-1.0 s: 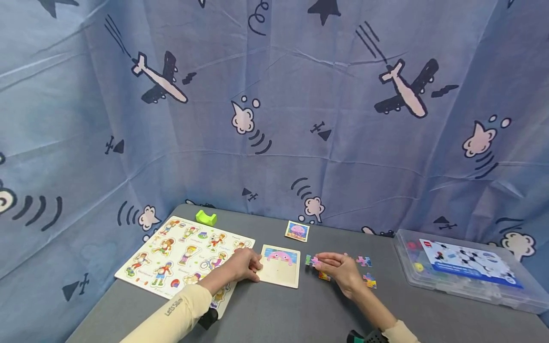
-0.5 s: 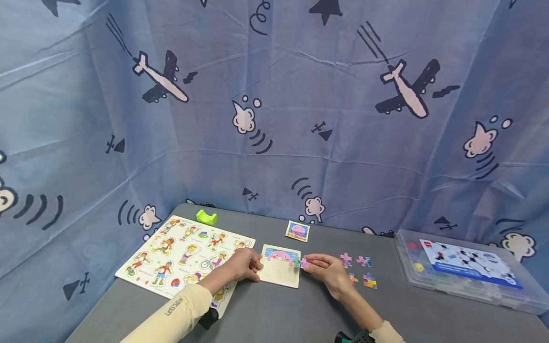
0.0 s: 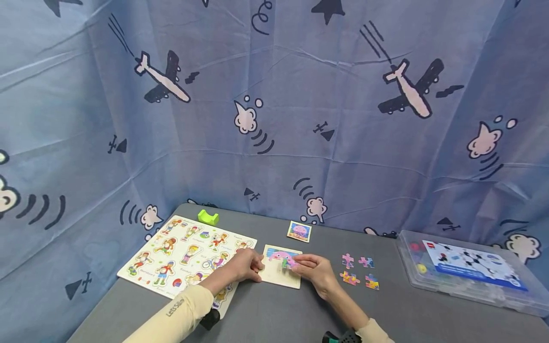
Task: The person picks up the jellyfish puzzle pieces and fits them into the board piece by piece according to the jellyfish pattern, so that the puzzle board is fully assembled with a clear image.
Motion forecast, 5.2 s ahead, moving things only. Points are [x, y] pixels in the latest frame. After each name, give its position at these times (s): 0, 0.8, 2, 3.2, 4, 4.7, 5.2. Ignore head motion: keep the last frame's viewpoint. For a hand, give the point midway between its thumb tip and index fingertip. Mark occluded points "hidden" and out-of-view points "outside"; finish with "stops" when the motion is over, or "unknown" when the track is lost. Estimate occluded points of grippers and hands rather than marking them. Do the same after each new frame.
green and pink puzzle piece: [288, 263] [275, 263] [270, 260] [268, 258] [269, 258] [270, 263] [270, 263]
right hand: [302, 262] [287, 262] [285, 261] [281, 259] [284, 260] [320, 258] [352, 256]

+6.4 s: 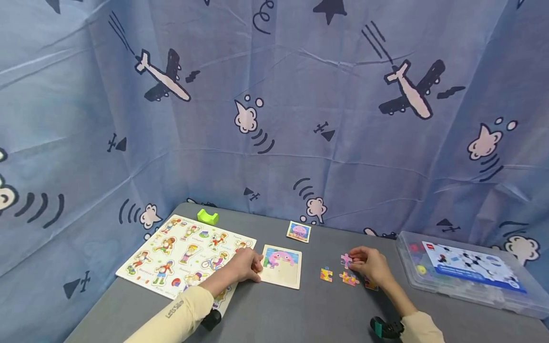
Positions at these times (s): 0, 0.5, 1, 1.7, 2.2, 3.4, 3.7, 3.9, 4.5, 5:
pink puzzle piece: [347, 260] [343, 258] [339, 256] [325, 261] [314, 262] [285, 265] [282, 266] stops
right hand: [358, 260] [355, 257] [353, 257] [338, 260] [328, 261] [299, 261] [296, 262] stops

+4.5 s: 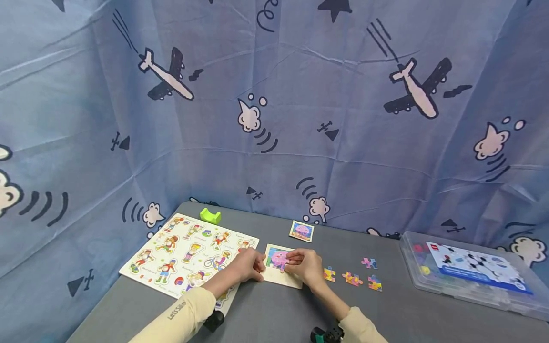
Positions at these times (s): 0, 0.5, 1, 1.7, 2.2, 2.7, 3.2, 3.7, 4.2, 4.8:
right hand: [295, 262] [296, 262] [295, 262] [310, 254] [339, 254] [375, 257] [384, 260] [383, 263] [384, 259] [380, 263]

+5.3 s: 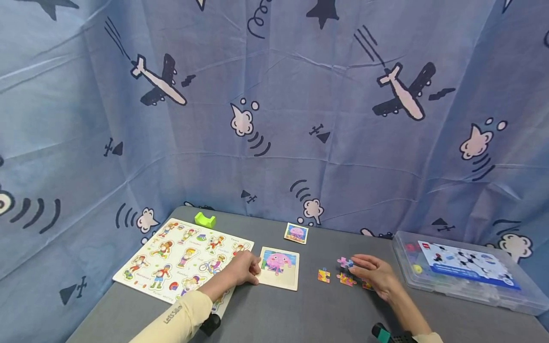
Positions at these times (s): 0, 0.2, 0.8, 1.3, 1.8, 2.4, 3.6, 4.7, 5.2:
blue and pink puzzle piece: [346, 263] [339, 263] [319, 266] [304, 267] [291, 267] stops
right hand: [361, 262] [354, 262] [335, 264] [319, 265] [308, 264] [302, 265] [300, 264] [320, 263] [336, 272]

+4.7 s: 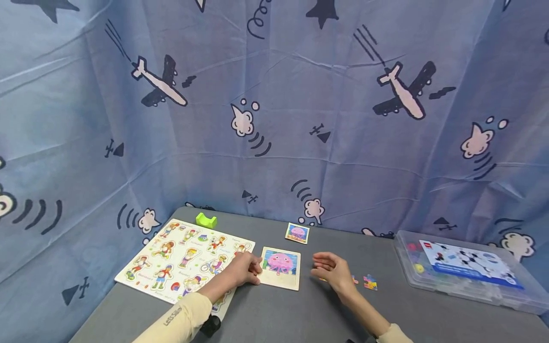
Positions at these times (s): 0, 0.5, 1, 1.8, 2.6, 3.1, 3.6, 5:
yellow-orange corner puzzle piece: [326, 276] [326, 276] [325, 275] [317, 273] [311, 272] [310, 273] [309, 272] [272, 276]
right hand: [321, 263] [338, 272] [336, 273] [327, 272] [322, 272] [323, 275] [321, 273] [284, 275]

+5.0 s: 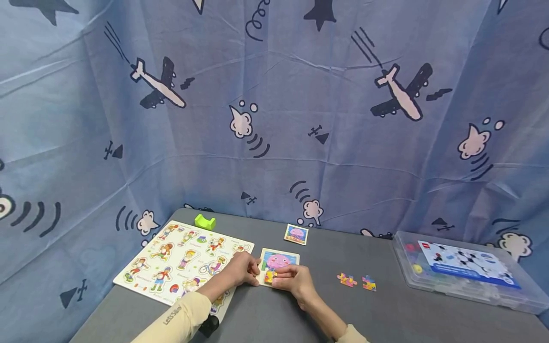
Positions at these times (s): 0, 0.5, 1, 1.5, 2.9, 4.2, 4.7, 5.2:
right hand: [283, 276] [278, 277] [277, 276] [280, 274] [278, 271] [344, 272] [362, 277] [357, 277]

